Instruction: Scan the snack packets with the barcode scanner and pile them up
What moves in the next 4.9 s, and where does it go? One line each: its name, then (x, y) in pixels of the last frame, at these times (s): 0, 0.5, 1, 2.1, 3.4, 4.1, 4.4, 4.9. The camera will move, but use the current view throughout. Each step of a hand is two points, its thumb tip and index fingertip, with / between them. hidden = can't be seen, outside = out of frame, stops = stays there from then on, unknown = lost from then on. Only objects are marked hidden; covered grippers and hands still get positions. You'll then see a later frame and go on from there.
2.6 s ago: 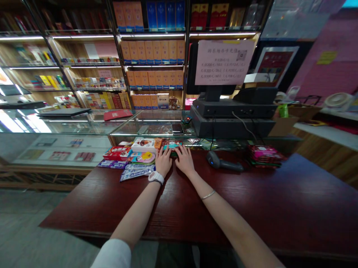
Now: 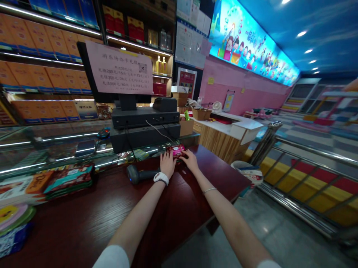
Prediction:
pink snack packet: (178, 150) (165, 147) (122, 167) (106, 175) (111, 179) (111, 182) stops
left hand: (175, 159)/(173, 151) (158, 157)/(159, 149) (122, 180)/(119, 167) (103, 192)/(102, 175) (98, 190)/(109, 175) (103, 195)/(106, 185) stops
right hand: (180, 157)/(181, 151) (173, 155)/(170, 149) (131, 170)/(125, 170) (119, 181)/(110, 177) (117, 176)/(115, 170) (116, 190)/(112, 177) (116, 190)/(112, 177) (116, 188)/(113, 173)

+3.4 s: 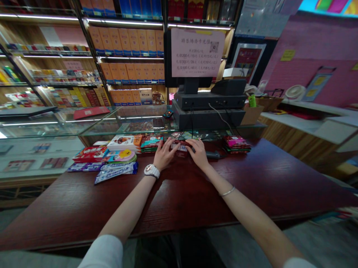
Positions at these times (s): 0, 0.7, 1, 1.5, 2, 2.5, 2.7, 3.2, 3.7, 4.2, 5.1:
pink snack packet: (181, 147) (179, 150) (178, 151) (178, 150) (177, 148) (176, 146) (176, 146) (174, 145) stops
black barcode scanner: (210, 155) (210, 155) (210, 155) (210, 155) (210, 155) (199, 153) (199, 153) (200, 144) (194, 149) (194, 149) (198, 148)
left hand: (171, 153)/(179, 144) (174, 158)/(176, 151) (174, 159)/(177, 152) (173, 158)/(175, 152) (172, 157)/(174, 150) (171, 156)/(173, 149) stops
right hand: (187, 146)/(184, 142) (182, 157)/(180, 147) (181, 158)/(180, 147) (183, 156)/(181, 144) (202, 154)/(200, 147) (203, 160)/(198, 150) (204, 158)/(198, 150) (203, 152)/(202, 142) (199, 155)/(197, 144) (198, 156)/(195, 145) (202, 154)/(198, 142)

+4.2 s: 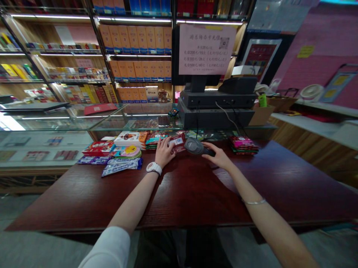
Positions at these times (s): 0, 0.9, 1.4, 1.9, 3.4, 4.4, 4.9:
pink snack packet: (177, 143) (177, 143) (178, 143) (178, 143) (170, 146) (156, 140) (155, 137)
left hand: (173, 153)/(175, 146) (173, 152)/(175, 146) (173, 152)/(175, 146) (173, 152)/(174, 146) (163, 154)/(169, 148) (150, 149)/(154, 146) (155, 155)/(155, 142)
right hand: (202, 155)/(200, 144) (207, 153)/(203, 141) (203, 156)/(200, 144) (200, 156)/(197, 144) (174, 149)/(171, 149) (159, 146)/(154, 145) (160, 147)/(155, 141)

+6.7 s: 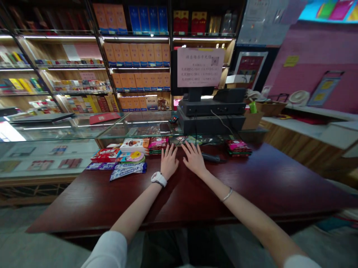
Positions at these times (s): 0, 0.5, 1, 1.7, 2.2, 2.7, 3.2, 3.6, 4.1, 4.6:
pink snack packet: (238, 145) (238, 145) (238, 145) (239, 143) (240, 145) (239, 145) (219, 146) (191, 142) (186, 144) (185, 143)
left hand: (176, 159)/(178, 148) (211, 162)/(215, 152) (231, 161)/(234, 151) (235, 156)/(234, 146) (234, 153)/(234, 150) (233, 150)/(236, 148) (213, 152)/(218, 150) (188, 152)/(188, 142) (186, 153)/(184, 145) (181, 153)/(179, 145)
right hand: (185, 157)/(182, 145) (219, 159)/(217, 147) (243, 158)/(244, 148) (245, 155)/(246, 146) (248, 154)/(245, 147) (244, 151)/(241, 147) (227, 154)/(222, 146) (199, 147)/(193, 137) (195, 150)/(191, 138) (187, 153)/(188, 143)

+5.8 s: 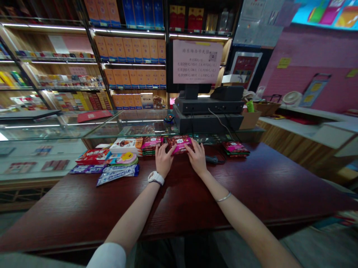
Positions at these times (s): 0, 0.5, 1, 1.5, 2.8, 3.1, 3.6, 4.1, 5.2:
pink snack packet: (180, 144) (181, 148) (183, 150) (177, 149) (176, 147) (176, 146) (177, 147) (176, 146) (169, 145)
black barcode scanner: (209, 159) (209, 159) (209, 159) (209, 159) (209, 159) (197, 155) (197, 156) (197, 154) (189, 152)
left hand: (173, 154)/(176, 146) (174, 154)/(178, 146) (174, 156)/(182, 147) (170, 155)/(174, 143) (176, 156)/(172, 145) (176, 156)/(171, 145) (177, 156)/(172, 146) (175, 156)/(170, 145) (167, 155)/(165, 144)
right hand: (189, 152)/(184, 145) (188, 151)/(185, 146) (188, 149)/(185, 145) (181, 156)/(179, 147) (187, 157)/(184, 146) (196, 160)/(196, 144) (197, 161)/(195, 150) (200, 158)/(197, 148) (194, 159)/(190, 147)

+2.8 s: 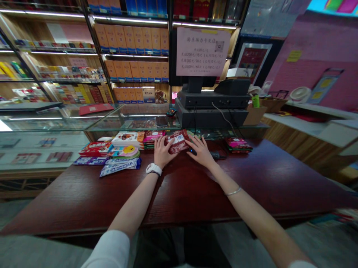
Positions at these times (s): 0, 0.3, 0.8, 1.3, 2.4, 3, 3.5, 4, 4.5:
pink snack packet: (178, 141) (178, 141) (178, 142) (177, 141) (170, 140) (169, 140) (171, 141) (173, 141) (175, 141)
black barcode scanner: (210, 154) (198, 150) (198, 151) (199, 149) (191, 147) (191, 147) (193, 147) (199, 149) (199, 149)
left hand: (178, 151)/(174, 140) (178, 151)/(173, 140) (178, 151)/(174, 140) (177, 150)/(171, 139) (169, 149)/(167, 138) (169, 149)/(167, 138) (170, 149)/(167, 139) (171, 150)/(169, 139) (173, 150)/(171, 140)
right hand: (189, 152)/(185, 141) (198, 155)/(198, 139) (199, 157)/(197, 145) (201, 153)/(198, 144) (195, 154)/(192, 142) (195, 154)/(191, 142) (197, 153)/(192, 142) (203, 154)/(197, 143) (204, 156)/(198, 143)

